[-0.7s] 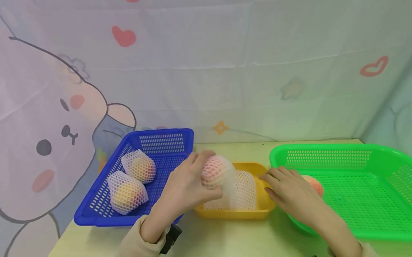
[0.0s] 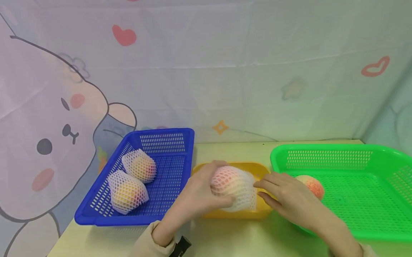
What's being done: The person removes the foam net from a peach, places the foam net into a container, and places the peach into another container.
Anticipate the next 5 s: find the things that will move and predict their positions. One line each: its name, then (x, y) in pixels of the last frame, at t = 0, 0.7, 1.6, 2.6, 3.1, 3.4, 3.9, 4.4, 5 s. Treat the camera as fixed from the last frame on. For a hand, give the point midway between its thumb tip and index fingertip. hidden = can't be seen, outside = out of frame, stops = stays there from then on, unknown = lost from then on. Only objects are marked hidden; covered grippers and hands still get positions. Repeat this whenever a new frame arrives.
yellow-red peach: (228, 183) (228, 180) (239, 185) (244, 189) (244, 189) (248, 189) (253, 188) (258, 185) (262, 180)
white foam net: (233, 186) (233, 184) (243, 189) (249, 192) (249, 192) (249, 192) (250, 191) (251, 188) (253, 185)
left hand: (228, 177) (228, 174) (238, 179) (243, 183) (242, 182) (241, 181) (241, 179) (237, 180) (236, 182)
right hand: (251, 187) (252, 186) (255, 189) (253, 192) (257, 192) (255, 191) (255, 187) (259, 184) (262, 181)

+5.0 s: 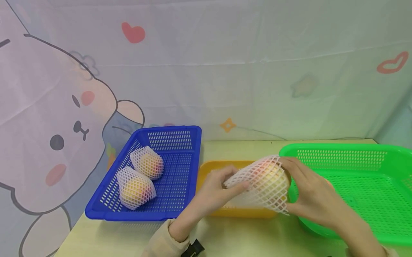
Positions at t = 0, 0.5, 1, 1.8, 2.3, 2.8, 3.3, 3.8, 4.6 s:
yellow-red peach: (270, 180) (275, 177) (281, 174) (295, 169) (303, 174) (321, 179) (337, 182) (350, 194) (352, 203)
white foam net: (261, 184) (262, 182) (256, 177) (243, 171) (234, 163) (227, 162) (221, 169) (217, 171) (212, 179)
left hand: (244, 181) (241, 178) (236, 174) (227, 167) (222, 166) (217, 170) (219, 170) (223, 173) (218, 181)
right hand: (270, 181) (274, 175) (277, 170) (285, 170) (293, 175) (310, 177) (326, 181) (340, 190) (339, 198)

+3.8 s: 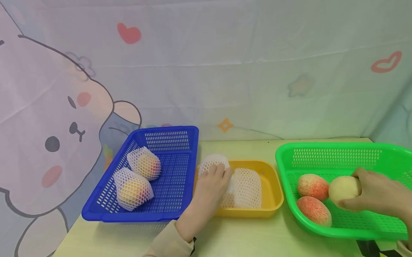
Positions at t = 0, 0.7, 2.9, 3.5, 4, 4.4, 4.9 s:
yellow-red peach: (346, 192) (347, 201) (345, 210) (359, 218) stops
white foam net: (214, 171) (209, 179) (212, 182) stops
left hand: (220, 173) (216, 181) (227, 184) (226, 182) (226, 181) (224, 178) (220, 174)

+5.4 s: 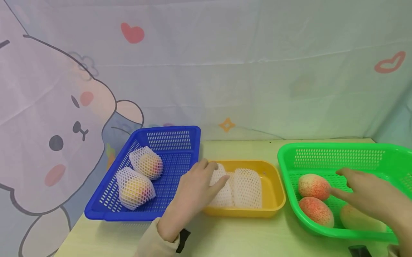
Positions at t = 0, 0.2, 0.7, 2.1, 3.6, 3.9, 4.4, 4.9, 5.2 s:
left hand: (220, 171) (219, 169) (206, 169) (165, 167) (136, 172) (140, 172) (145, 178) stops
right hand: (322, 177) (315, 174) (296, 171) (277, 176) stops

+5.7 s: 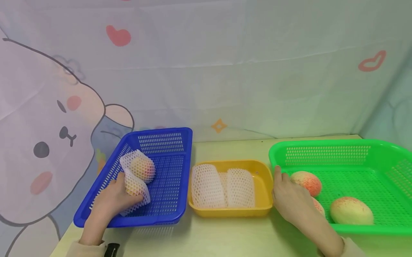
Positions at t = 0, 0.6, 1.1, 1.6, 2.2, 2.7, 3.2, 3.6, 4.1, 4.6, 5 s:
yellow-red peach: (133, 191) (135, 186) (141, 181) (149, 176) (166, 170) (182, 167) (195, 169) (212, 172) (224, 174) (226, 175) (223, 172)
white foam net: (135, 191) (137, 186) (143, 181) (151, 176) (168, 168) (183, 166) (197, 166) (213, 168) (225, 171) (228, 174) (225, 170)
left hand: (136, 181) (138, 178) (141, 174) (149, 169) (166, 164) (183, 162) (194, 163) (210, 165) (221, 168) (223, 168) (221, 164)
right hand: (271, 174) (271, 174) (271, 174) (271, 174) (271, 174) (268, 174) (262, 174) (257, 179) (250, 189) (245, 200) (245, 190)

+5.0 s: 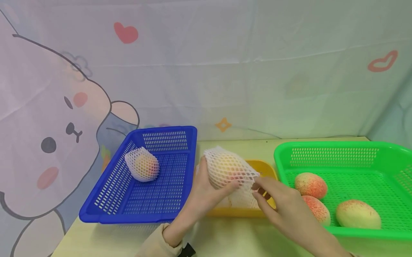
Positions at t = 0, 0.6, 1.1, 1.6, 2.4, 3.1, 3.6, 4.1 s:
yellow-red peach: (227, 171) (233, 175) (239, 179) (243, 184) (246, 186) (253, 183) (256, 181) (259, 179)
white foam net: (230, 170) (235, 174) (239, 181) (241, 185) (242, 186) (244, 182) (244, 179) (245, 178)
left hand: (225, 163) (229, 165) (233, 169) (237, 173) (239, 174) (229, 167) (224, 163) (223, 164)
right hand: (249, 190) (249, 181) (250, 183) (248, 186) (249, 189) (254, 185) (255, 184) (258, 181)

